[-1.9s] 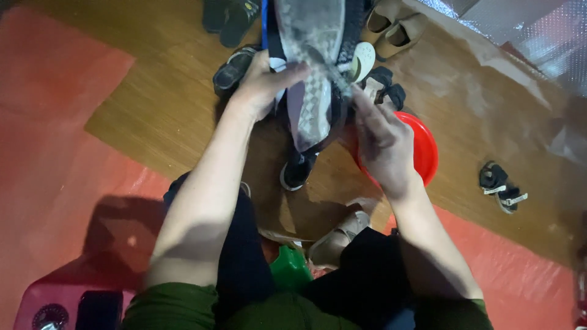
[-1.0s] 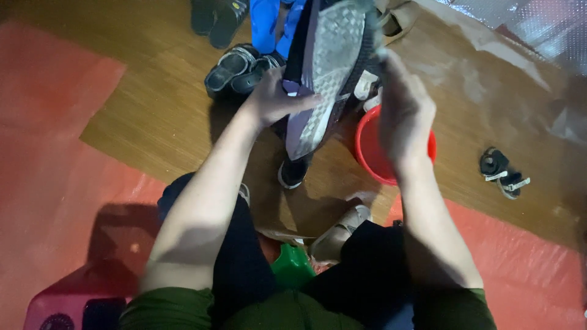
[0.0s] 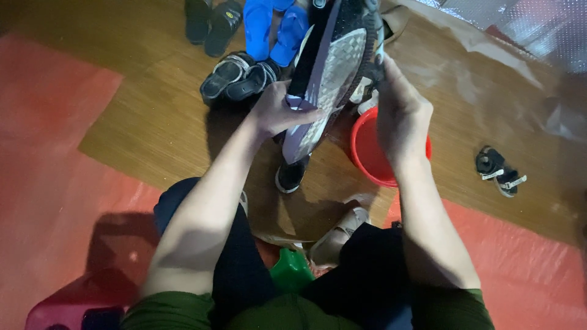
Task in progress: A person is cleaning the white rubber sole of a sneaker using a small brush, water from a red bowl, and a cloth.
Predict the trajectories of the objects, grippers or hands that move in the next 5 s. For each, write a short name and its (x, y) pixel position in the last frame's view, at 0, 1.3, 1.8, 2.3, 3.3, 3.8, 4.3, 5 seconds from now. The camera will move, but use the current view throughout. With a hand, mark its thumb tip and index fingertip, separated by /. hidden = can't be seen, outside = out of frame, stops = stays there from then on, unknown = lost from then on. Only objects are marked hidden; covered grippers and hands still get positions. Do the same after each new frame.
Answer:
black sneaker with white rubber sole: (328, 75) (309, 69) (304, 69) (313, 76) (322, 78) (323, 75) (304, 72) (307, 74)
small toothbrush: (379, 46) (326, 87) (321, 91) (325, 78) (367, 43) (367, 44) (338, 65) (343, 70)
left hand: (318, 118)/(316, 101) (320, 88)/(305, 90) (308, 89)/(297, 88) (318, 82)/(303, 92) (319, 104)/(310, 99) (325, 101)/(306, 106) (303, 77)/(295, 83) (293, 89)/(289, 74)
right hand: (380, 83)/(383, 57) (358, 110)/(344, 94) (357, 108)/(341, 92) (352, 102)/(342, 84) (372, 87)/(370, 64) (370, 91)/(368, 65) (362, 102)/(354, 89) (368, 105)/(363, 90)

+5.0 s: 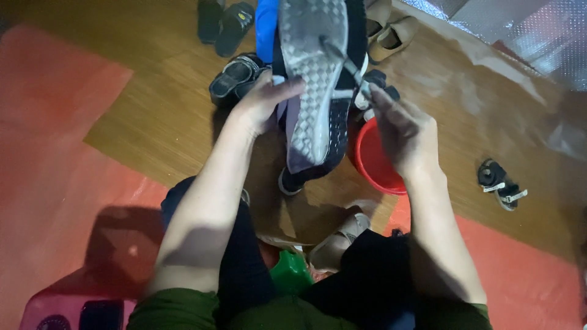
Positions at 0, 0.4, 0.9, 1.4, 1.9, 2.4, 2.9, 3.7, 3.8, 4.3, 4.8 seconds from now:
black sneaker with white rubber sole: (316, 75) (306, 68) (333, 86) (310, 70) (313, 76) (318, 79) (296, 64) (303, 69) (291, 62) (300, 66) (302, 70)
small toothbrush: (354, 72) (336, 95) (363, 61) (335, 113) (352, 73) (343, 74) (330, 117) (326, 92) (320, 106) (328, 92) (328, 98)
left hand: (302, 90)/(297, 75) (284, 69)/(294, 59) (302, 73)/(323, 68) (276, 52)/(292, 44) (286, 63)/(300, 57) (291, 67)/(304, 60) (256, 42)/(270, 33) (268, 51)/(289, 40) (251, 43)/(277, 33) (253, 46)/(281, 38) (274, 59)/(288, 49)
right hand: (376, 108)/(373, 94) (366, 120)/(356, 102) (383, 99)/(379, 78) (371, 135)/(360, 116) (380, 108)/(375, 90) (370, 105)/(365, 86) (367, 135)/(356, 117) (357, 115)/(348, 97) (355, 126)/(344, 108) (366, 114)/(358, 99) (364, 124)/(355, 103)

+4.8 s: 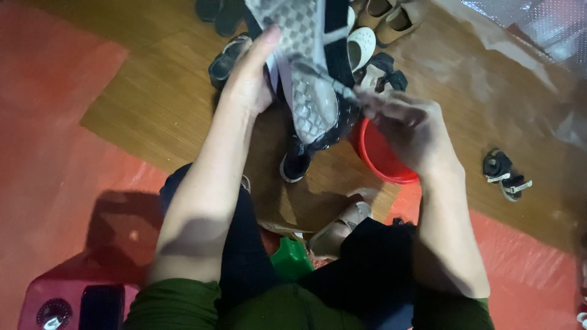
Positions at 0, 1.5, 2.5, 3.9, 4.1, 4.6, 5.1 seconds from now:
black sneaker with white rubber sole: (306, 53) (326, 73) (330, 70) (334, 70) (335, 67) (329, 57) (336, 56)
small toothbrush: (334, 83) (402, 33) (394, 32) (392, 28) (368, 34) (349, 45) (365, 38)
left hand: (277, 40)/(292, 30) (302, 85)/(306, 64) (315, 91)/(315, 67) (329, 94)/(317, 91) (335, 94)/(325, 92) (331, 86)/(321, 87) (337, 84)/(324, 88)
right hand: (371, 112)/(363, 90) (412, 76)/(412, 51) (401, 79)/(406, 50) (396, 74)/(394, 44) (375, 85)/(374, 53) (359, 95)/(356, 66) (368, 84)/(367, 57)

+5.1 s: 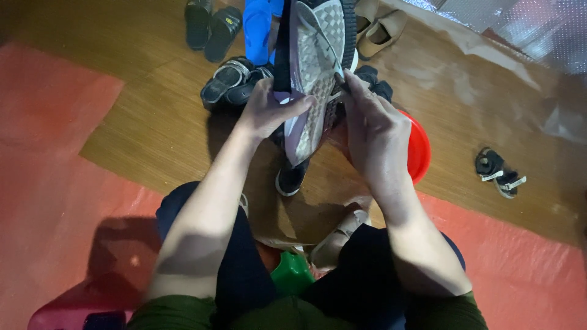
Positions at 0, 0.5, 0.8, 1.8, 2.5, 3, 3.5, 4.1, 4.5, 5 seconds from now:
black sneaker with white rubber sole: (312, 73) (317, 74) (317, 73) (318, 73) (257, 53) (228, 64) (257, 77) (254, 76) (250, 74) (249, 75)
small toothbrush: (334, 57) (351, 45) (362, 43) (358, 40) (309, 90) (306, 104) (302, 87) (301, 105) (311, 108) (314, 112)
left hand: (315, 99)/(304, 103) (315, 99)/(299, 103) (309, 104)/(309, 89) (308, 104)/(305, 95) (239, 59)/(242, 46) (164, 39)/(188, 23) (198, 42)/(230, 34) (199, 42)/(226, 32) (195, 42)/(222, 33) (190, 44)/(216, 35)
right hand: (342, 97)/(337, 74) (359, 88)/(358, 62) (370, 91)/(372, 61) (363, 89)/(362, 62) (330, 125)/(326, 104) (341, 132)/(332, 115) (327, 121)/(322, 96) (326, 138)/(319, 114) (343, 129)/(331, 111) (349, 134)/(339, 116)

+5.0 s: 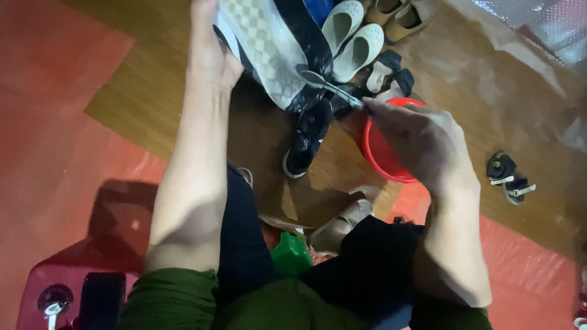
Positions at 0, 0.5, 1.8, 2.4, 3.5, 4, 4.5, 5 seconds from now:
black sneaker with white rubber sole: (271, 44) (270, 46) (328, 65) (307, 48) (311, 44) (273, 64) (288, 59) (310, 42)
small toothbrush: (339, 92) (332, 96) (375, 149) (333, 156) stops
dark frayed cloth: (402, 221) (402, 221) (402, 221) (402, 221) (449, 85) (289, 48) (330, 112) (325, 99)
left hand: outside (219, 2)/outside (337, 70)/(328, 61) (285, 35)/(299, 31) (296, 25)/(302, 10) (251, 18)/(252, 5) (258, 17)/(259, 3) (310, 54)/(305, 37)
right hand: (375, 119)/(367, 98) (372, 113)/(365, 97) (354, 169)/(349, 162) (380, 174)/(367, 177) (462, 94)/(493, 54) (287, 72)/(287, 40) (343, 129)/(338, 114) (334, 117)/(332, 91)

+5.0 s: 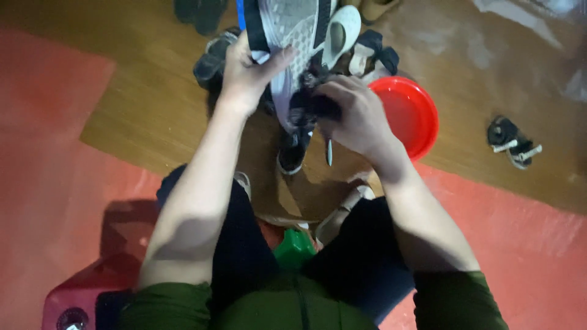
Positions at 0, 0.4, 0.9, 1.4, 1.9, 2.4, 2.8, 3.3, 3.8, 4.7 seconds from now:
black sneaker with white rubber sole: (289, 44) (326, 85) (325, 100) (365, 93) (302, 43) (293, 55) (304, 60) (252, 38) (271, 45) (345, 75)
dark frayed cloth: (312, 96) (362, 43) (370, 58) (432, 51) (332, 69) (380, 69) (368, 53) (310, 85) (335, 73) (380, 46)
left hand: (291, 56)/(284, 41) (332, 110)/(333, 85) (338, 115)/(337, 97) (336, 131)/(347, 100) (303, 76)/(301, 53) (275, 47)/(273, 20) (293, 62)/(294, 34) (223, 17)/(227, 0) (246, 23)/(238, 8) (334, 80)/(337, 65)
right hand: (323, 112)/(316, 88) (357, 67)/(358, 45) (367, 77)/(373, 55) (419, 47)/(419, 43) (335, 86)/(344, 59) (376, 74)/(382, 50) (359, 70)/(361, 56) (320, 119)/(317, 79) (336, 95)/(335, 65) (367, 56)/(404, 6)

